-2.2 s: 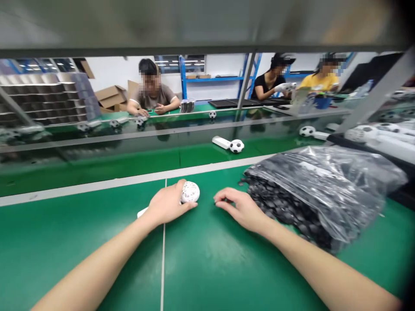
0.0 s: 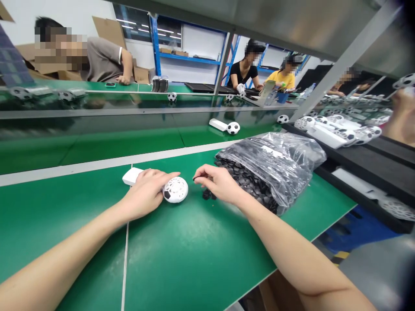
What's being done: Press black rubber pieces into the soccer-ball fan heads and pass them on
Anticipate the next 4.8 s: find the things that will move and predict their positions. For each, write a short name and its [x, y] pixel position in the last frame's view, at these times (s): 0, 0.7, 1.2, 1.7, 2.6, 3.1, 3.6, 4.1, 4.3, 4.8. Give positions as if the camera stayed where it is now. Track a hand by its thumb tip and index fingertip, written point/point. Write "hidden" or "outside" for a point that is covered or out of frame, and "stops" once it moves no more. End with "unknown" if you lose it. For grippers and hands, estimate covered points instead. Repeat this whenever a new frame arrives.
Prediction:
white soccer-ball handheld fan: [160, 185] [159, 184] [163, 187] [169, 177] [173, 180] [175, 181] [172, 176] [180, 185] stops
black rubber piece: [195, 179] [181, 194] [180, 202] [165, 196] [166, 201] [166, 199] [158, 190] hidden hidden hidden
black rubber piece: hidden hidden hidden [204, 179] [179, 200] [179, 199] [169, 193] [163, 200] hidden hidden
black rubber piece: hidden hidden hidden hidden hidden hidden hidden [193, 182] [180, 197] [178, 195]
left hand: [160, 190]/[180, 175] [185, 200]/[178, 177] [182, 207]/[182, 181] [177, 200]/[180, 179] [185, 206]/[186, 185] [180, 203]/[185, 182] [172, 195]/[177, 175] [172, 204]/[181, 185] [179, 204]/[180, 185] [178, 199]/[180, 185]
right hand: [196, 178]/[194, 180] [182, 194]/[187, 190] [196, 172]/[197, 173] [202, 180]/[202, 179] [182, 199]/[180, 202] [180, 194]/[188, 188] [203, 184]/[202, 183] [196, 181]/[192, 182] [183, 196]/[182, 198] [178, 196]/[185, 191]

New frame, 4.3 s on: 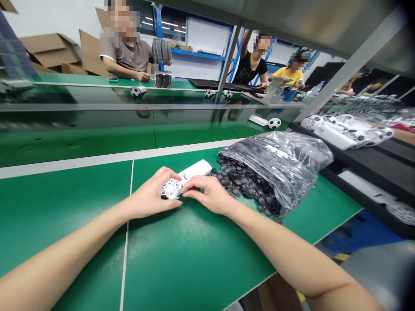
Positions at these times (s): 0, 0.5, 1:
white soccer-ball handheld fan: [182, 181] [182, 180] [148, 135]
left hand: [180, 202]/[181, 183] [179, 196]/[182, 183] [143, 148]/[144, 133]

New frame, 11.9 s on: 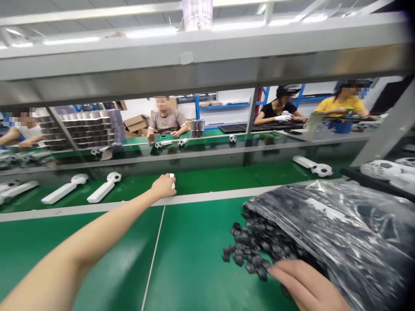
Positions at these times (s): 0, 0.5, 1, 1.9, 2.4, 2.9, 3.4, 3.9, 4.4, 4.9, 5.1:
white soccer-ball handheld fan: [171, 181] [172, 243] [184, 252] [184, 248] [185, 249] [184, 245] [188, 238] stops
black rubber piece: hidden [224, 229] [208, 252] [199, 257] [199, 259] [194, 259] [191, 253] [192, 254] [191, 255] [187, 256] hidden
black rubber piece: hidden hidden hidden hidden hidden hidden [225, 241] [207, 253] [202, 259] [199, 264] [200, 265]
left hand: [176, 190]/[174, 185] [188, 287]/[188, 252] [204, 268]/[204, 234] [207, 267]/[206, 232] [205, 263]/[205, 232] [188, 250]/[205, 229] [186, 245]/[205, 230] [196, 260]/[207, 230] [210, 267]/[207, 235] [204, 275]/[208, 238] [207, 269]/[206, 235]
right hand: [285, 279]/[266, 268] [229, 229]/[227, 230] [209, 249]/[210, 252] [201, 259]/[206, 258] [203, 255]/[204, 233] [229, 252]/[227, 251] [226, 244]/[221, 244] [212, 254]/[207, 258] [202, 259]/[203, 235] [223, 261]/[222, 250] [229, 263]/[227, 259]

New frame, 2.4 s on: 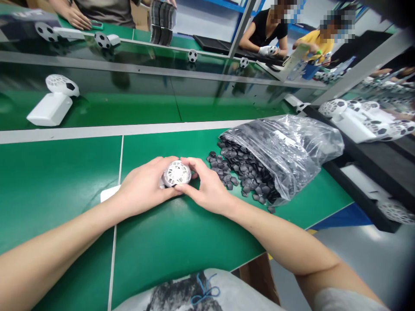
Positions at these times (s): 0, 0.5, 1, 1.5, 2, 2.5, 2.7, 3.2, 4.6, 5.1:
white soccer-ball handheld fan: [158, 180] [157, 176] [161, 168] [159, 171] [156, 171] [159, 171] [161, 170] [169, 166] [187, 169] [183, 167]
black rubber piece: [175, 187] [168, 186] [165, 181] [166, 182] [165, 184] [160, 185] hidden hidden hidden hidden
black rubber piece: hidden hidden [201, 168] [187, 181] [180, 186] [174, 190] [176, 190] [164, 188] hidden hidden
black rubber piece: hidden hidden hidden hidden hidden [199, 181] [200, 180] [196, 177] [181, 190] [163, 186]
left hand: [182, 188]/[180, 162] [161, 180]/[179, 159] [158, 175]/[180, 160] [171, 187]/[182, 160] [187, 191]/[183, 164] [181, 197]/[184, 167] [184, 193]/[182, 164] [168, 198]/[192, 175] [184, 196]/[188, 176] [168, 191]/[183, 169]
right hand: [179, 183]/[181, 163] [202, 176]/[201, 175] [203, 170]/[198, 170] [193, 181]/[186, 185] [179, 186]/[180, 164] [197, 183]/[197, 175] [202, 184]/[201, 181] [198, 177]/[197, 177] [212, 153]/[208, 152] [211, 159]/[207, 154]

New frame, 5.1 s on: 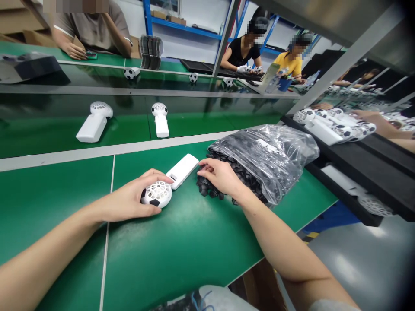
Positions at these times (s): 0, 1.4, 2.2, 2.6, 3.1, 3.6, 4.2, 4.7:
white soccer-ball handheld fan: [169, 183] [167, 179] [182, 113] stops
white soccer-ball handheld fan: [95, 122] [95, 122] [137, 119] [153, 188] [140, 203] [143, 200] [141, 188] [143, 186]
black rubber piece: hidden hidden hidden [193, 185] [171, 188] [171, 188] [160, 192] [158, 196]
left hand: [160, 207]/[174, 184] [169, 199]/[171, 183] [144, 125]/[139, 119] [143, 208]/[150, 174] [175, 194]/[171, 167] [176, 194]/[172, 170] [153, 192]/[166, 170] [150, 189]/[171, 171]
right hand: [201, 171]/[196, 166] [169, 193]/[175, 189] [200, 181]/[196, 186] [198, 183]/[192, 186] [172, 190]/[176, 189] [174, 189]/[173, 173] [186, 190]/[185, 187] [189, 187]/[186, 184]

